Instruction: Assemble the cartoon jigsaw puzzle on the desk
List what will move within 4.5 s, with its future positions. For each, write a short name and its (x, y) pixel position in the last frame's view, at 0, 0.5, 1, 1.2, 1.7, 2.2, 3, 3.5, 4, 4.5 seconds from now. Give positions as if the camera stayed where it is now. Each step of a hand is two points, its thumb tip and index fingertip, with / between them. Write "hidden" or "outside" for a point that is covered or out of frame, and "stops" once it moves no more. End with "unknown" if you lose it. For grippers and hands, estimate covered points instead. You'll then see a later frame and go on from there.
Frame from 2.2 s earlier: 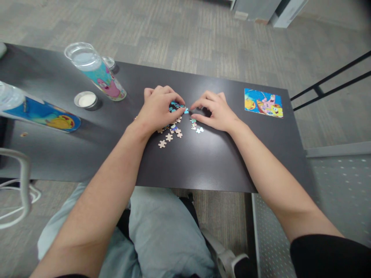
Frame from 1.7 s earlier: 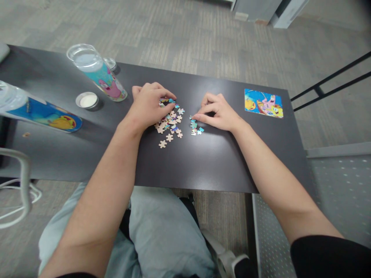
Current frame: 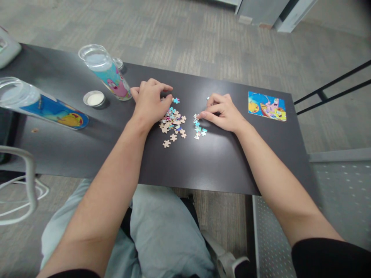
bright blue puzzle piece: (176, 100) (189, 107) (195, 118) stops
yellow patterned puzzle piece: hidden (170, 99) (181, 103) (180, 104) (181, 106) (186, 98) (183, 101) (193, 104) hidden hidden
left hand: (173, 98)/(174, 94) (189, 96)/(176, 92) (183, 101)/(173, 98) (175, 91)/(168, 93) (183, 107)/(178, 106) (187, 101)/(185, 99) (184, 105)/(181, 103) (171, 92)/(166, 88) (171, 101)/(161, 99) (165, 107)/(163, 105)
right hand: (198, 115)/(197, 119) (195, 114)/(191, 107) (195, 113)/(193, 113) (196, 113)/(192, 109) (195, 114)/(192, 107) (196, 111)/(193, 107) (210, 90)/(202, 97) (195, 109)/(190, 107) (200, 103)/(199, 94) (198, 107)/(191, 97)

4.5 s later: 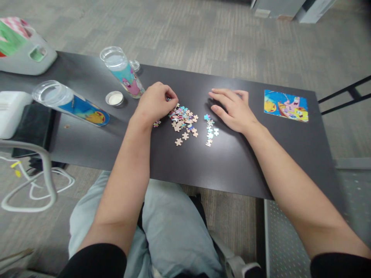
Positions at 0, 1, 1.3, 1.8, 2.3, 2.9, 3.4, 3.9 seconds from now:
yellow and dark puzzle piece: hidden (210, 100) (212, 103) (212, 107) (217, 93) (217, 102) (216, 103) (214, 104)
left hand: (177, 106)/(175, 103) (218, 105)/(201, 95) (219, 108)/(203, 98) (218, 113)/(201, 100) (193, 85)/(186, 89) (179, 90)/(176, 90) (174, 93)/(170, 93) (170, 105)/(167, 101)
right hand: (211, 106)/(203, 96) (206, 110)/(205, 106) (204, 109)/(211, 111) (205, 112)/(206, 108) (216, 92)/(216, 100) (229, 89)/(230, 93) (216, 105)/(215, 103) (216, 107)/(214, 106)

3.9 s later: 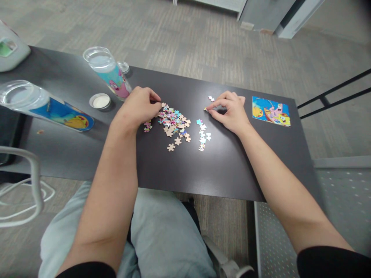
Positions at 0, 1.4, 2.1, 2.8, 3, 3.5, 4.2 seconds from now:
bright blue puzzle piece: (199, 122) (199, 122) (199, 122) (198, 128) (198, 129) (197, 136) (197, 136)
cream patterned puzzle piece: hidden (195, 116) (205, 109) hidden hidden hidden hidden
pale pink puzzle piece: hidden hidden hidden hidden (188, 114) (191, 113) (205, 106)
left hand: (161, 109)/(158, 105) (179, 103)/(180, 102) (183, 111)/(180, 108) unknown
right hand: (208, 112)/(207, 111) (198, 120)/(196, 115) (202, 113)/(204, 114) (196, 122)/(199, 114) (195, 125)/(198, 115) (195, 127)/(196, 114) (204, 105)/(202, 112)

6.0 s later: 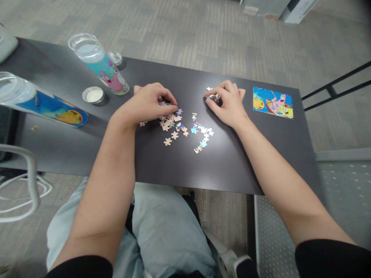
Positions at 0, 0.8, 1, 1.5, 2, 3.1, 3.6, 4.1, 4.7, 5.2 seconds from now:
turquoise puzzle piece: hidden (172, 107) (174, 106) (180, 104) (188, 110) (193, 116) (193, 116) (193, 116) (193, 116) (194, 122)
blue and pink puzzle piece: hidden hidden hidden hidden hidden (179, 118) (180, 118) (183, 114) (186, 109) (195, 115)
left hand: (172, 109)/(173, 108) (174, 106)/(166, 102) (181, 106)/(171, 102) (186, 106)/(171, 103) unknown
right hand: (208, 101)/(205, 97) (204, 95)/(204, 97) (204, 94)/(204, 94) (194, 109)/(191, 104) (193, 113)/(191, 108) (197, 107)/(194, 105) (202, 99)/(201, 98) (200, 101)/(200, 99) (192, 120)/(190, 112) (194, 119)/(192, 114)

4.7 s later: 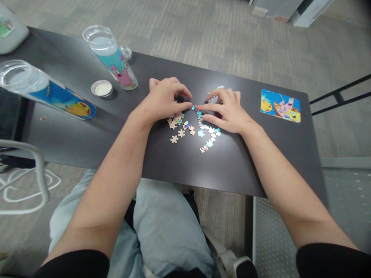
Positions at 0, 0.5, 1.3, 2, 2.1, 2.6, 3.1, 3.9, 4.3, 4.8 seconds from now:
blue and pink puzzle piece: (193, 107) (202, 114) (202, 114) (203, 115) (203, 115) (203, 115) (203, 115) hidden hidden hidden
dark blue puzzle piece: (186, 124) (188, 125) (187, 112) (189, 101) (191, 99) (203, 101) (194, 109) (197, 116) hidden hidden
tan-backed puzzle piece: (192, 130) (192, 130) (190, 130) (217, 104) (217, 101) hidden hidden hidden hidden hidden
left hand: (198, 107)/(191, 102) (197, 126)/(185, 114) (195, 118)/(185, 112) (195, 106)/(190, 103) (197, 102)/(192, 100) (208, 104)/(203, 101) (197, 108)/(193, 104) (191, 95)/(183, 93) (185, 114)/(183, 110) (179, 144)/(189, 135)
right hand: (199, 118)/(196, 110) (201, 118)/(199, 113) (185, 139)/(187, 129) (215, 105)/(217, 106) (214, 102)/(216, 104) (203, 105)/(204, 109) (210, 114)/(210, 112) (200, 121)/(193, 115) (196, 129)/(190, 129) (195, 146)/(191, 141)

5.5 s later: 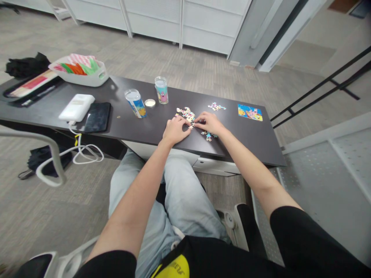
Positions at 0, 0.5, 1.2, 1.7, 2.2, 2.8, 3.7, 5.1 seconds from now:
left hand: (192, 131)/(192, 129) (194, 130)/(194, 130) (211, 115)/(214, 117) (187, 119)/(186, 113) (191, 127)/(191, 125) (192, 126)/(192, 125) (187, 120)/(187, 124) (205, 129)/(199, 121)
right hand: (189, 126)/(193, 124) (209, 115)/(215, 117) (218, 109)/(217, 110) (214, 112)/(210, 111) (213, 116)/(210, 111) (213, 117)/(209, 112) (214, 117)/(210, 113) (214, 110)/(207, 113)

